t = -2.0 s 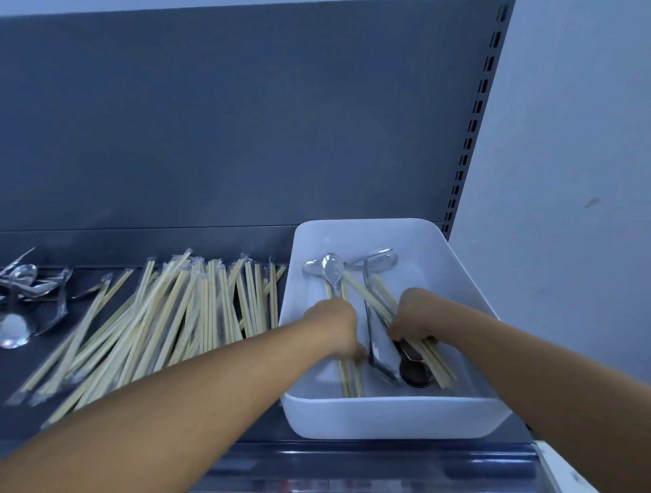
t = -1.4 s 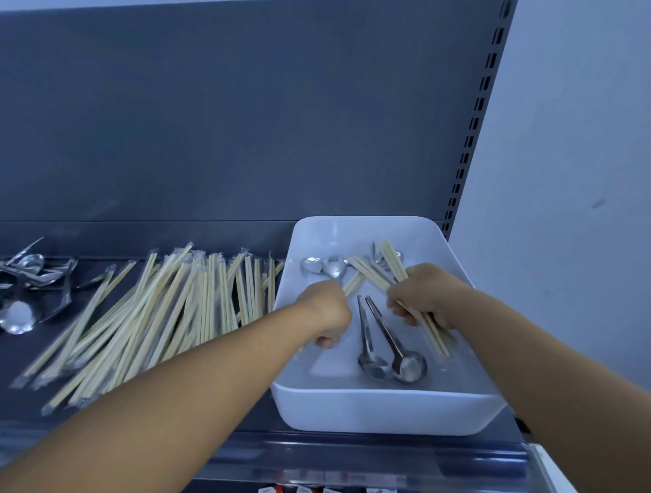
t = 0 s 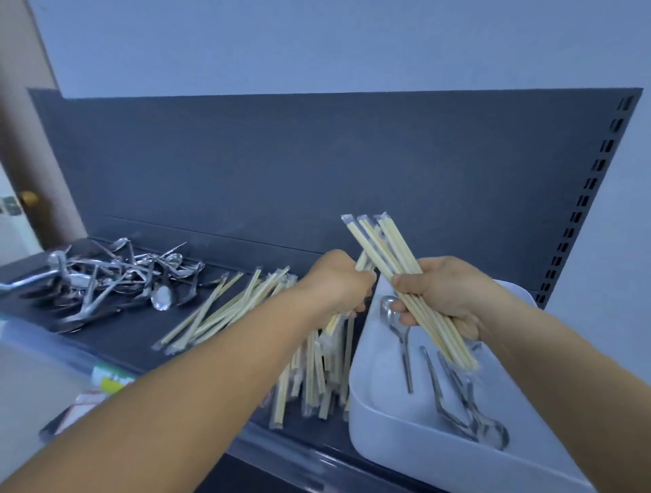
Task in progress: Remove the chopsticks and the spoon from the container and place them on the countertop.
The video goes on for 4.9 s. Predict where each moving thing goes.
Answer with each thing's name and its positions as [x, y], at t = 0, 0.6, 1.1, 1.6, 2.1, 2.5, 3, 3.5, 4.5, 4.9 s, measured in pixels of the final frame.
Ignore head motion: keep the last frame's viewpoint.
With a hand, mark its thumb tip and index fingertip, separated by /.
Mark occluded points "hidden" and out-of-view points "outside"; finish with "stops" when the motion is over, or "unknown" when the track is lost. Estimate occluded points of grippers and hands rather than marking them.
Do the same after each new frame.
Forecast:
bundle of wrapped chopsticks: [412, 291] [283, 305] [300, 312] [300, 312] [300, 312] [300, 312] [300, 312] [300, 312] hidden hidden
pair of metal spoons: [401, 341] [401, 341] [401, 341] [401, 341] [401, 341] [416, 343] [454, 310] [302, 247] [8, 226] hidden
bunch of metal spoons: [476, 412] [476, 412] [476, 412] [476, 412] [473, 409] [484, 394] [482, 354] [365, 270] [77, 237] hidden
left hand: [368, 273]/[364, 288] [234, 279]/[230, 281] [284, 282]/[290, 257] [425, 334]/[422, 296] [445, 394]/[416, 331] [406, 360]/[406, 352] [429, 324]/[417, 329] [329, 263]/[311, 274] [63, 249]/[33, 251] [56, 249]/[48, 248]
right hand: [389, 280]/[389, 284] [295, 285]/[297, 274] [309, 295]/[316, 280] [439, 337]/[445, 299] [450, 396]/[471, 360] [478, 380]/[481, 378] [474, 333]/[469, 339] [355, 254]/[362, 270] [95, 244]/[106, 239] [96, 244]/[113, 236]

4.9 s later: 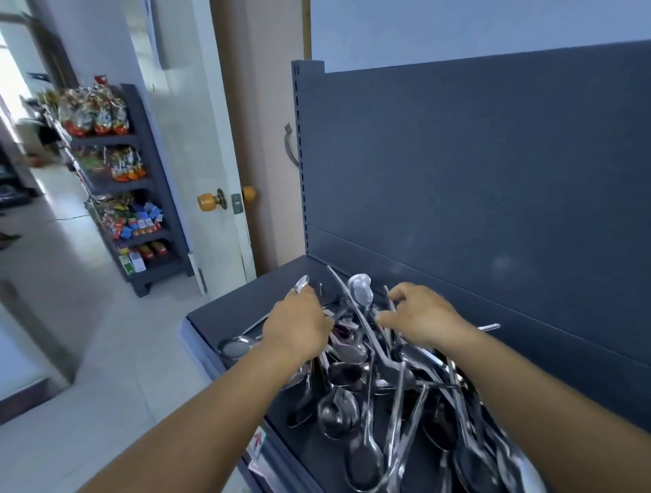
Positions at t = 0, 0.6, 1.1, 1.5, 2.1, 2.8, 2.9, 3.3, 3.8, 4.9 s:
left hand: [325, 312]/[311, 305] [408, 441]/[399, 371] outside unknown
right hand: [373, 313]/[385, 294] [431, 435]/[445, 379] outside unknown

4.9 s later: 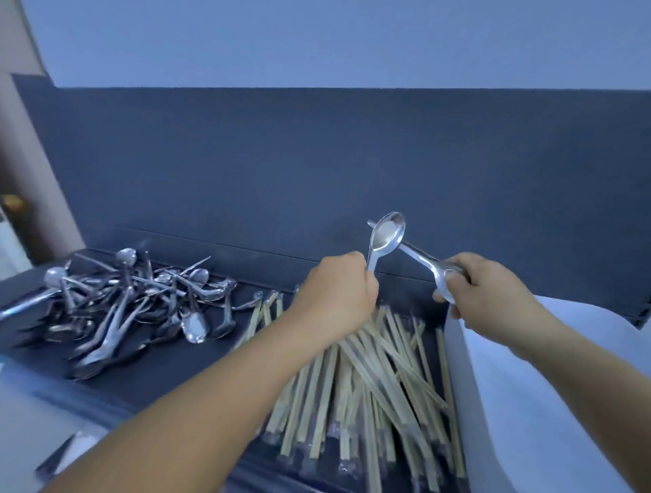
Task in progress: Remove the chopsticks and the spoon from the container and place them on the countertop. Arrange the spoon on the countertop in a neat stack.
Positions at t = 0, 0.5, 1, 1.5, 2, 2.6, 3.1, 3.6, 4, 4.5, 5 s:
metal spoon: [376, 254] [50, 286] [63, 264] hidden hidden hidden hidden hidden hidden hidden hidden
metal spoon: [425, 260] [116, 285] [100, 273] hidden hidden hidden hidden hidden hidden hidden hidden
metal spoon (stack base): hidden hidden hidden hidden [8, 280] [2, 282] [15, 286] outside outside [10, 265] [8, 281]
left hand: [364, 266]/[355, 284] [48, 296]/[36, 313] [51, 279]/[61, 272] [21, 270]/[41, 251] outside/[24, 267] outside/[10, 289] [9, 286]/[19, 281] outside outside [10, 256]/[25, 254] [15, 272]/[23, 269]
right hand: [451, 273]/[439, 284] [114, 290]/[121, 277] [89, 280]/[108, 266] [49, 268]/[69, 249] [12, 277]/[25, 267] outside/[8, 298] outside outside outside outside [22, 292]/[46, 269]

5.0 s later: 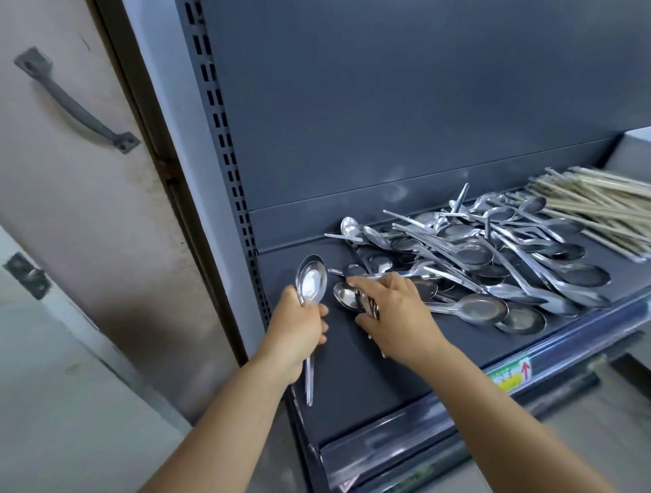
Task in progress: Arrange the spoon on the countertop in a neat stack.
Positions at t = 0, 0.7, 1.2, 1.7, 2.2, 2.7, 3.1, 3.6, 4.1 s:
metal spoon (stack base): [309, 317] [314, 318] [312, 313] [323, 303] [361, 310] [400, 327] [413, 329] [382, 334] [308, 342]
metal spoon: [368, 303] [372, 297] [358, 293] [347, 304] hidden hidden hidden hidden hidden
metal spoon: [456, 308] [456, 308] [456, 308] [456, 308] [467, 298] [477, 288] [464, 315] [381, 330] hidden
metal spoon: hidden hidden hidden hidden hidden [411, 310] [411, 310] [411, 310] [380, 320]
left hand: [306, 302]/[317, 291] [318, 301]/[324, 286] [309, 293]/[315, 278] [315, 276]/[337, 285] [354, 280]/[370, 297] [397, 303]/[415, 314] [413, 304]/[432, 318] [384, 311]/[408, 308] [299, 327]/[314, 323]
right hand: [357, 312]/[350, 272] [381, 302]/[384, 303] [366, 301]/[357, 301] [353, 310]/[348, 311] [439, 306]/[438, 274] [518, 302]/[500, 293] [514, 278]/[497, 279] [411, 284]/[424, 290] [374, 318]/[369, 308]

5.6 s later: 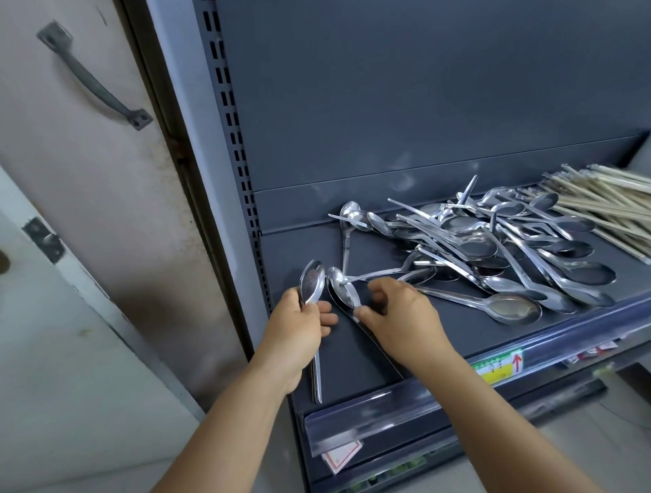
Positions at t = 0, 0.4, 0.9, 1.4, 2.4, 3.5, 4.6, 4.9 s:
metal spoon (stack base): [312, 320] [322, 314] [353, 303] [411, 299] [458, 322] [355, 308] [323, 303] [310, 299]
metal spoon: [358, 315] [346, 308] [369, 297] hidden hidden hidden hidden hidden
metal spoon: [482, 304] [482, 304] [482, 304] [496, 301] [473, 315] hidden hidden hidden
metal spoon: hidden hidden hidden hidden hidden [412, 323] [390, 286] [398, 306]
left hand: [308, 301]/[322, 291] [316, 293]/[334, 289] [346, 278]/[370, 270] [408, 276]/[440, 276] [468, 301]/[492, 301] [351, 289]/[370, 295] [322, 284]/[336, 295] [307, 279]/[323, 285]
right hand: [355, 304]/[366, 290] [346, 307]/[332, 304] [361, 288]/[345, 271] [476, 288]/[469, 260] [512, 287]/[510, 295] [419, 288]/[425, 277] [382, 275]/[392, 246] [384, 283]/[377, 273]

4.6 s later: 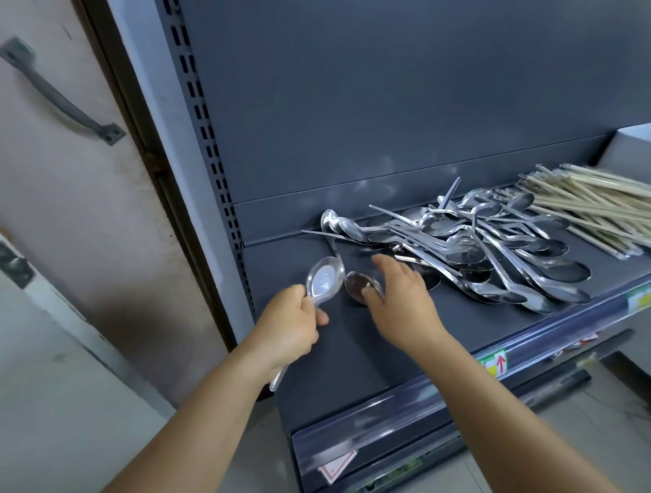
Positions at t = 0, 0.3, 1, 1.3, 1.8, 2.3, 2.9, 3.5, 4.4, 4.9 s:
metal spoon (stack base): [307, 315] [295, 311] [292, 318] [297, 310] [295, 296] [273, 280] [283, 297] [283, 294] [289, 217] [296, 289]
metal spoon: [374, 295] [383, 314] [371, 329] [350, 283] [300, 277] hidden hidden hidden hidden hidden
metal spoon: hidden hidden hidden hidden hidden hidden [340, 249] [352, 243] [335, 257] [298, 291]
metal spoon: [332, 239] [332, 239] [332, 239] [329, 237] [323, 233] [317, 228] [298, 296] stops
metal spoon: hidden hidden hidden hidden hidden [353, 226] [341, 292] [350, 289] stops
metal spoon: hidden [335, 237] [335, 237] [335, 237] [332, 247] [329, 257] [346, 325] [339, 320] stops
left hand: [305, 296]/[320, 306] [291, 291]/[307, 297] [292, 300]/[311, 300] [297, 292]/[317, 286] [293, 273]/[315, 268] [271, 260]/[287, 252] [280, 279]/[298, 271] [283, 273]/[299, 263] [291, 206]/[311, 209] [310, 267]/[322, 279]
right hand: [366, 284]/[374, 254] [368, 291]/[361, 282] [347, 340]/[332, 317] [354, 282]/[346, 279] [315, 255]/[326, 269] [316, 260]/[320, 240] [341, 284]/[323, 264] [362, 251]/[345, 238] [371, 267]/[366, 263] [343, 266]/[332, 265]

